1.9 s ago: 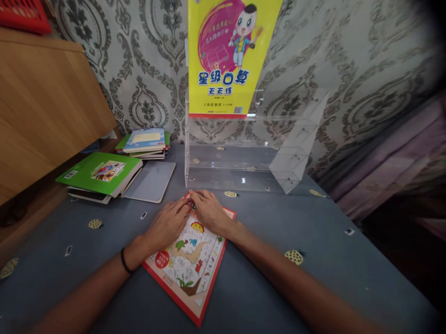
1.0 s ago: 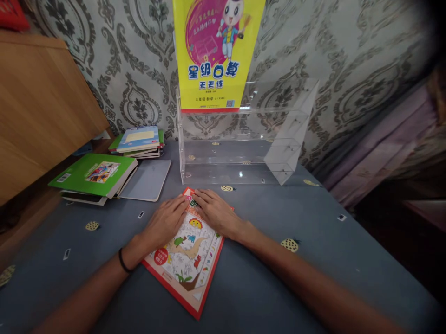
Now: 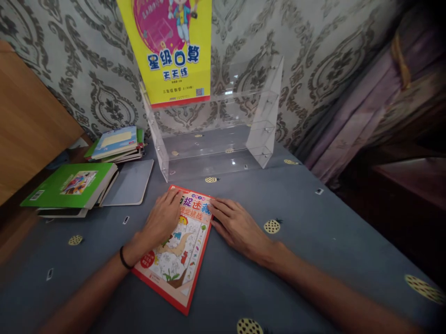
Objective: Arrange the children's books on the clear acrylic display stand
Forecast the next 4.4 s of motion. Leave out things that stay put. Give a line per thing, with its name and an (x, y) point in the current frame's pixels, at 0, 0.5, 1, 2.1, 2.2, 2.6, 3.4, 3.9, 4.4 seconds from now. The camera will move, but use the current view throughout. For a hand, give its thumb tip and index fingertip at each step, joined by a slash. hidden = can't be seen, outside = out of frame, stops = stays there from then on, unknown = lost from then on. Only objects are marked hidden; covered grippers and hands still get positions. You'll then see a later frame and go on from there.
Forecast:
left hand: (178, 204)/(185, 195) (184, 205)/(188, 194) (191, 209)/(194, 195) (212, 217)/(216, 203) (214, 217)/(217, 204) (216, 219)/(220, 204) (201, 234)/(213, 227) (189, 259)/(208, 254) (176, 296)/(197, 287)
right hand: (210, 220)/(203, 209) (209, 221)/(203, 210) (210, 221)/(204, 211) (231, 196)/(223, 184) (231, 197)/(223, 186) (229, 199)/(220, 188) (223, 206)/(212, 201) (222, 207)/(212, 202) (220, 207)/(213, 201)

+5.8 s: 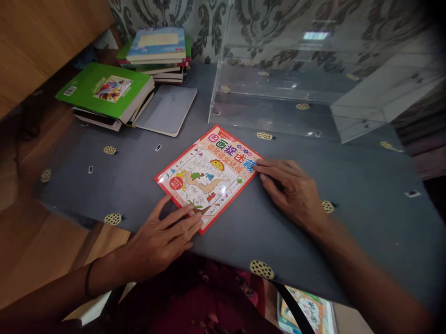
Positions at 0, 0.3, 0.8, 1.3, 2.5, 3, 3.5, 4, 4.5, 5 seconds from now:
red-bordered children's picture book: (208, 176) (208, 176) (209, 177) (212, 178) (227, 181) stops
left hand: (187, 236)/(203, 226) (165, 209)/(182, 196) (168, 210)/(179, 196) (186, 202)/(187, 177) (176, 188)/(199, 188) (177, 195)/(194, 187) (164, 192)/(178, 178) (162, 193)/(174, 177) (172, 197)/(177, 170) (181, 190)/(181, 164)
right hand: (261, 176)/(248, 170) (259, 176)/(247, 169) (261, 176)/(248, 170) (263, 175)/(249, 169) (352, 145)/(317, 146) (223, 203)/(211, 188) stops

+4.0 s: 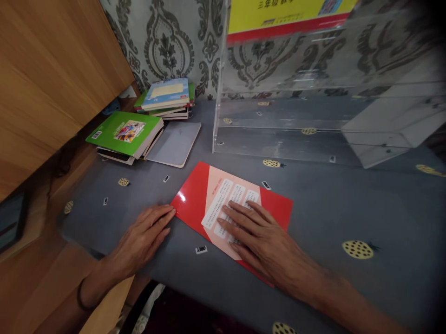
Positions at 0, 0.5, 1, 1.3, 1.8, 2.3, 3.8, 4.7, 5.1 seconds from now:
left hand: (167, 228)/(179, 211) (176, 232)/(181, 205) (186, 224)/(186, 197) (192, 213)/(191, 188) (209, 193)/(204, 172) (213, 185)/(208, 168) (263, 209)/(262, 192) (267, 211)/(269, 193) (287, 222)/(291, 202)
right hand: (233, 238)/(216, 223) (232, 238)/(216, 223) (232, 238)/(216, 222) (231, 240)/(216, 223) (230, 242)/(216, 223) (233, 242)/(220, 224) (269, 211)/(262, 207) (310, 193)/(292, 181) (311, 193)/(291, 182)

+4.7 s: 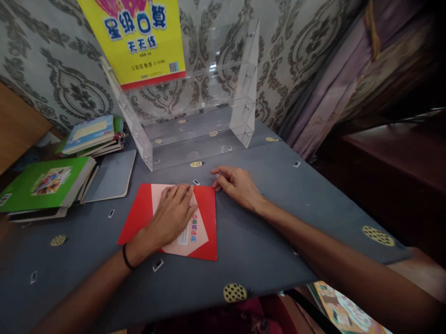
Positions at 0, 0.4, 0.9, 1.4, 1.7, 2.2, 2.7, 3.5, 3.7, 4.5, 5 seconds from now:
red-bordered children's picture book: (173, 217) (173, 217) (172, 217) (172, 217) (172, 218) (172, 218) (172, 218) (172, 218) (173, 217) (176, 201) (169, 184)
left hand: (196, 203)/(196, 188) (209, 204)/(210, 189) (213, 205)/(213, 189) (216, 208)/(217, 200) (215, 217)/(218, 211) (209, 264)/(221, 251) (208, 263)/(217, 246) (190, 262)/(199, 237) (181, 254)/(183, 222) (165, 202)/(162, 212) (141, 178)/(135, 197)
right hand: (217, 178)/(206, 174) (217, 177)/(206, 174) (217, 176)/(206, 173) (215, 179)/(203, 177) (213, 182)/(202, 180) (214, 181)/(202, 178) (214, 182)/(202, 178) (214, 183)/(202, 179) (212, 183)/(202, 180) (210, 178)/(204, 196) (205, 189)/(203, 183)

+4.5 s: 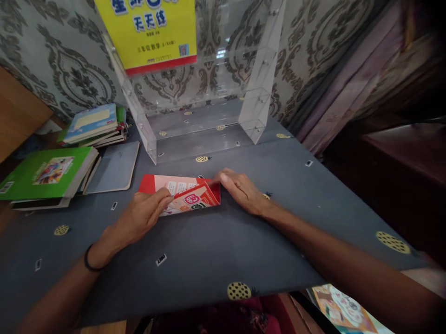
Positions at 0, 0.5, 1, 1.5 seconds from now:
red-bordered children's picture book: (183, 197) (176, 180) (185, 174) (182, 176)
left hand: (171, 198)/(167, 207) (147, 172)/(140, 192) (134, 149)/(150, 169) (138, 162)/(151, 160)
right hand: (220, 174)/(211, 193) (213, 186)/(211, 180) (220, 185)/(209, 179) (218, 186)/(207, 187)

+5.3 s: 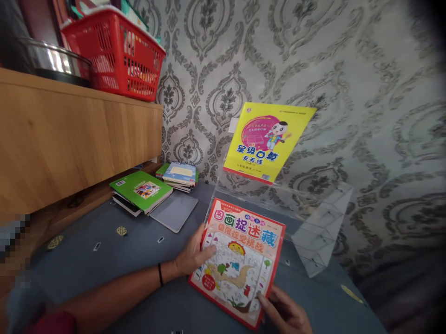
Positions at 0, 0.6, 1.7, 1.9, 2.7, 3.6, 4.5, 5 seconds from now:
red-bordered children's picture book: (238, 260) (234, 262) (236, 256) (237, 253) (289, 108) (269, 123) (272, 122) (265, 135)
left hand: (219, 247)/(218, 229) (218, 250)/(217, 231) (216, 247)/(221, 227) (216, 241)/(222, 227) (251, 119)/(259, 107) (238, 128)/(244, 120) (243, 129)/(248, 119) (237, 138)/(242, 133)
right hand: (258, 294)/(249, 285) (257, 294)/(247, 284) (260, 289)/(245, 280) (262, 284)/(245, 274) (308, 138)/(308, 141) (287, 145)/(287, 144) (293, 144)/(290, 143) (286, 154)/(283, 155)

